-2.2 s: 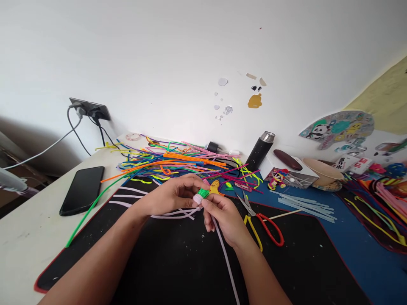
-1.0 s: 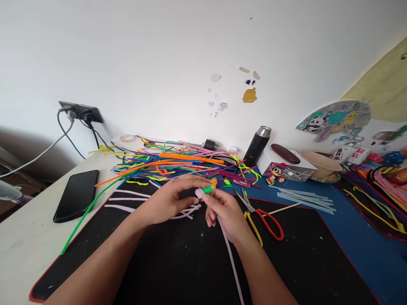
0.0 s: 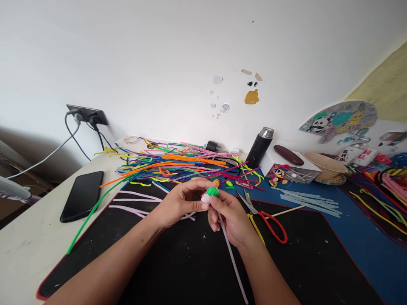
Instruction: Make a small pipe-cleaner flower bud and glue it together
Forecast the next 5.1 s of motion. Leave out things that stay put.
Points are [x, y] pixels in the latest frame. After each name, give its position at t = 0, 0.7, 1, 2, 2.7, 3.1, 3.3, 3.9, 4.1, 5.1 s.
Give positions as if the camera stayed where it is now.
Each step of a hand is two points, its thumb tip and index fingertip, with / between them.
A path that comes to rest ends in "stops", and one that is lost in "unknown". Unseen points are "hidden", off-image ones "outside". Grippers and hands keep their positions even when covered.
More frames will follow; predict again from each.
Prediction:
left hand: [211, 206]/[217, 186] [209, 199]/[206, 198] [208, 198]/[206, 196] [208, 198]/[208, 195] [208, 198]/[208, 196] [209, 197]/[207, 196] [209, 197]/[206, 195] [210, 207]/[216, 185] [209, 208]/[217, 186] [205, 201]/[208, 187]

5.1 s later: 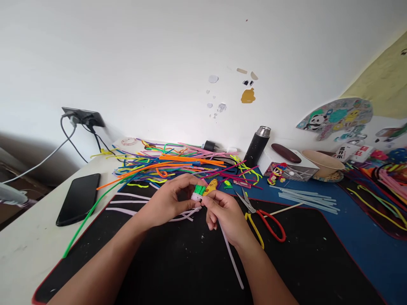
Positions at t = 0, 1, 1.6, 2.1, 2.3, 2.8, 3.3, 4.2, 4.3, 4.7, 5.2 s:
left hand: [202, 201]/[205, 187] [202, 207]/[205, 187] [203, 207]/[205, 186] [204, 207]/[207, 186] [207, 208]/[211, 187] [205, 207]/[212, 189] [203, 204]/[209, 188] [202, 202]/[205, 187] [201, 203]/[204, 187] [201, 204]/[205, 187] [200, 208]/[205, 185]

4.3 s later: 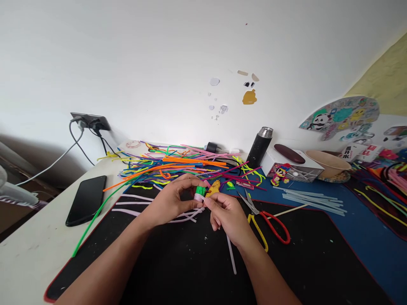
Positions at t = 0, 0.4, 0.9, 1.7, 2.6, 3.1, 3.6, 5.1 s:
green and pale pink pipe-cleaner flower bud: [200, 194] [201, 194] [201, 196] [206, 196] [209, 194] stops
left hand: [204, 204]/[207, 188] [204, 205]/[208, 189] [203, 209]/[208, 187] [206, 208]/[209, 185] [210, 204]/[205, 195] [211, 203]/[205, 198] [211, 203]/[204, 194] [211, 201]/[205, 194]
right hand: [205, 196]/[205, 208] [206, 195]/[206, 207] [206, 196]/[205, 209] [208, 197]/[200, 200] [211, 196]/[208, 201] stops

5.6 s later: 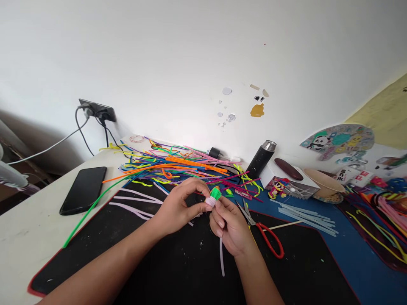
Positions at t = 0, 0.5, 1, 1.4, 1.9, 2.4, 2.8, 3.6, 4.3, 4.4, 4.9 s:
left hand: [214, 205]/[210, 199] [215, 206]/[208, 200] [207, 201]/[207, 203] [206, 202]/[208, 204] [206, 203]/[208, 204] [207, 203]/[207, 206] [206, 203]/[207, 206] [208, 194]/[205, 194] [212, 211]/[206, 200] [212, 210]/[205, 202] [209, 211]/[218, 191]

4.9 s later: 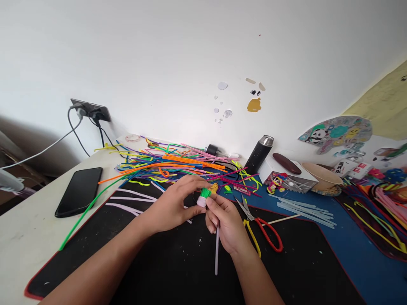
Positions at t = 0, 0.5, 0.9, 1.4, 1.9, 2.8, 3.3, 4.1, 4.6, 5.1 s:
left hand: [207, 209]/[215, 188] [205, 205]/[213, 194] [208, 208]/[209, 190] [208, 212]/[211, 190] [211, 212]/[217, 192] [208, 206]/[213, 192] [210, 209]/[214, 189] [209, 202]/[214, 190] [209, 213]/[219, 197] [209, 209]/[214, 193]

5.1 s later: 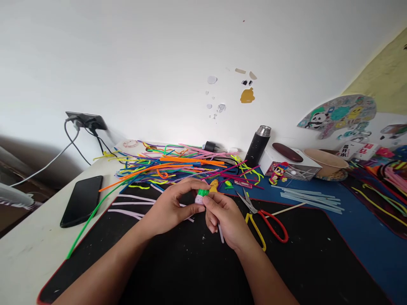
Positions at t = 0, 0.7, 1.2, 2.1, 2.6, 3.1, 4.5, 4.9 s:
left hand: [206, 206]/[210, 190] [205, 209]/[205, 184] [207, 205]/[209, 184] [205, 208]/[209, 188] [205, 210]/[208, 187] [207, 209]/[209, 186] [198, 197]/[207, 189] [200, 200]/[208, 193]

